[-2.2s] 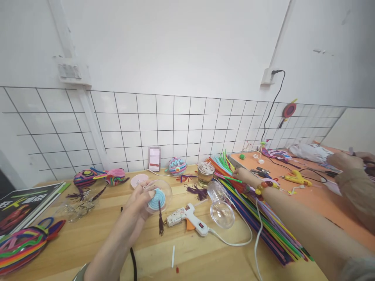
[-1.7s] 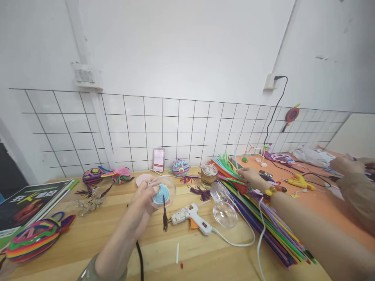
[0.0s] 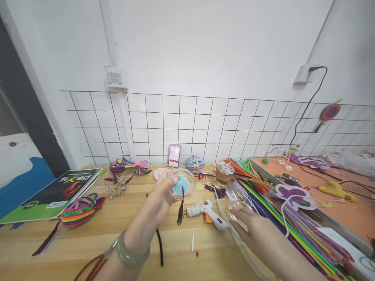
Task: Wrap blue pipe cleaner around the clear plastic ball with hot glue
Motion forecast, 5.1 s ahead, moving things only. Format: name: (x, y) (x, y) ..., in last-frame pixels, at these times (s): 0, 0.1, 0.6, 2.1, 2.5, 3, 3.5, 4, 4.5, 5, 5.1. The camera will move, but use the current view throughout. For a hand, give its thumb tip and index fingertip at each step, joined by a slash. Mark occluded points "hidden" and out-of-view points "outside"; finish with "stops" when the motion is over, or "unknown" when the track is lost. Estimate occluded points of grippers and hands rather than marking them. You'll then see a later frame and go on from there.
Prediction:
clear plastic ball with blue spiral and tassel: (182, 183) (186, 187) (195, 192) (197, 193) (180, 179) (181, 180) (187, 184) (192, 195) (199, 200) (197, 192) (197, 191)
light blue pipe cleaner: (234, 233) (234, 233) (234, 233) hidden (233, 229) (235, 222) (239, 212) (239, 226) (239, 227) (232, 223) (230, 203)
left hand: (180, 177)/(181, 173) (185, 180)/(184, 176) (196, 188)/(189, 178) (196, 187)/(191, 179) (180, 175)/(177, 170) (181, 174)/(182, 171) (184, 181)/(183, 170) (182, 192)/(195, 173) (193, 202)/(200, 179) (196, 196)/(192, 176) (197, 195)/(192, 176)
right hand: (231, 217)/(225, 213) (227, 212)/(220, 205) (199, 209)/(202, 179) (196, 202)/(202, 173) (212, 185)/(211, 183) unknown

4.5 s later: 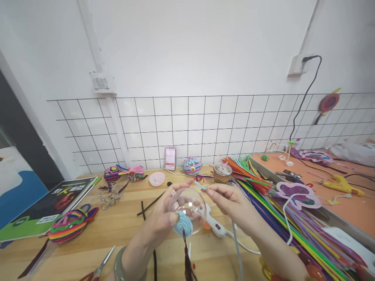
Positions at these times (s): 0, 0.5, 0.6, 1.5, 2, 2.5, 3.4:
clear plastic ball with blue spiral and tassel: (187, 212) (186, 201) (185, 201) (189, 203) (190, 204) (155, 181) (134, 177)
light blue pipe cleaner: (236, 237) (226, 233) (223, 210) (210, 203) (210, 202) (215, 238) (162, 249)
left hand: (178, 215)/(190, 186) (183, 207)/(182, 183) (184, 206)/(182, 183) (189, 203)/(183, 186) (190, 205)/(185, 188) (155, 175)/(153, 170) (132, 169)/(135, 167)
right hand: (205, 190)/(201, 197) (210, 206)/(208, 219) (207, 207)/(205, 211) (195, 208)/(196, 188) (194, 208)/(193, 190) (207, 189)/(204, 191) (150, 202)/(150, 194)

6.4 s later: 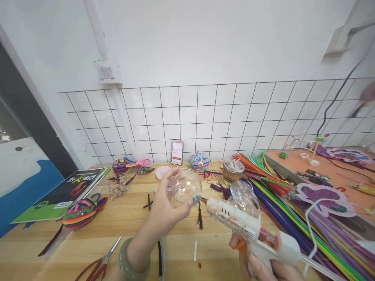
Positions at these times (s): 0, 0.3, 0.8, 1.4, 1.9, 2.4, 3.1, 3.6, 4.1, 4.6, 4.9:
clear plastic ball with blue spiral and tassel: (187, 187) (187, 188) (186, 188) (153, 170) (124, 166) (119, 166) (176, 192) (185, 203) (189, 205) stops
light blue pipe cleaner: (163, 250) (163, 250) (163, 250) (163, 250) (163, 250) (159, 240) hidden hidden hidden hidden hidden
white hot glue gun: hidden hidden hidden (234, 216) (197, 226) (215, 234) stops
left hand: (192, 197)/(180, 170) (191, 197)/(179, 170) (191, 197)/(179, 170) (154, 168)/(143, 160) (119, 163)/(119, 156) (114, 161)/(108, 154) (178, 197)/(173, 164) (190, 211)/(183, 169) (192, 215)/(188, 174) (193, 213)/(192, 184) (193, 211)/(191, 183)

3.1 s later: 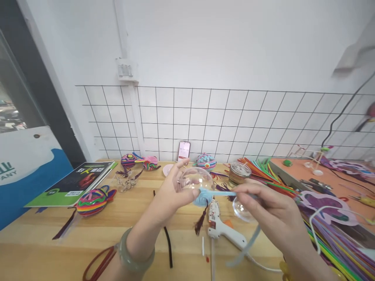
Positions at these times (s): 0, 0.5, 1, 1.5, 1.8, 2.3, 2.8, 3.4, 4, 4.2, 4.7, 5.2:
clear plastic ball with blue spiral and tassel: (197, 186) (206, 196) (209, 198) (210, 199) (210, 198) (210, 198) (210, 198) (209, 198) (210, 200) stops
light blue pipe cleaner: (253, 211) (298, 204) (299, 204) (300, 202) (303, 203) (306, 205) (303, 205) (298, 205) (292, 206) (290, 206) stops
left hand: (201, 189)/(191, 161) (214, 202)/(200, 166) (214, 206)/(205, 171) (214, 204)/(209, 180) (215, 203)/(209, 179) (212, 197)/(207, 177) (212, 197)/(206, 178) (211, 193)/(206, 179) (213, 195)/(208, 181) (212, 196)/(208, 181) (215, 200)/(208, 183) (214, 200)/(208, 183)
right hand: (237, 194)/(232, 195) (240, 199)/(248, 208) (237, 202)/(248, 211) (237, 202)/(245, 208) (238, 202)/(244, 210) (236, 202)/(242, 209) (235, 202)/(242, 210) (234, 203)/(242, 210) stops

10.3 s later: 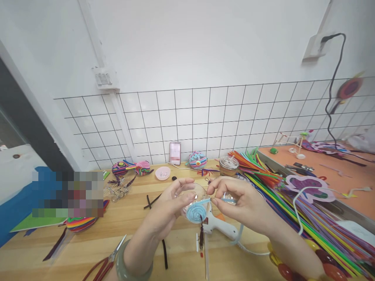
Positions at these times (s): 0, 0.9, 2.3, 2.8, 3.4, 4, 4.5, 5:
clear plastic ball with blue spiral and tassel: (194, 201) (190, 197) (186, 189) (186, 188) (187, 188) (192, 189) (198, 187) (196, 192)
light blue pipe cleaner: (231, 201) (231, 201) (227, 205) (215, 230) (216, 228) hidden hidden hidden
left hand: (194, 194)/(193, 182) (196, 194)/(189, 179) (187, 184)/(179, 171) (187, 182)/(179, 171) (187, 183)/(178, 172) (186, 184)/(182, 173) (182, 180)/(194, 174) (195, 190)/(193, 175)
right hand: (215, 200)/(221, 206) (211, 197)/(217, 205) (204, 196)/(197, 197) (204, 194)/(197, 194) (201, 197)/(195, 191) (196, 204)/(194, 184) (202, 198)/(200, 179) (203, 204)/(193, 186)

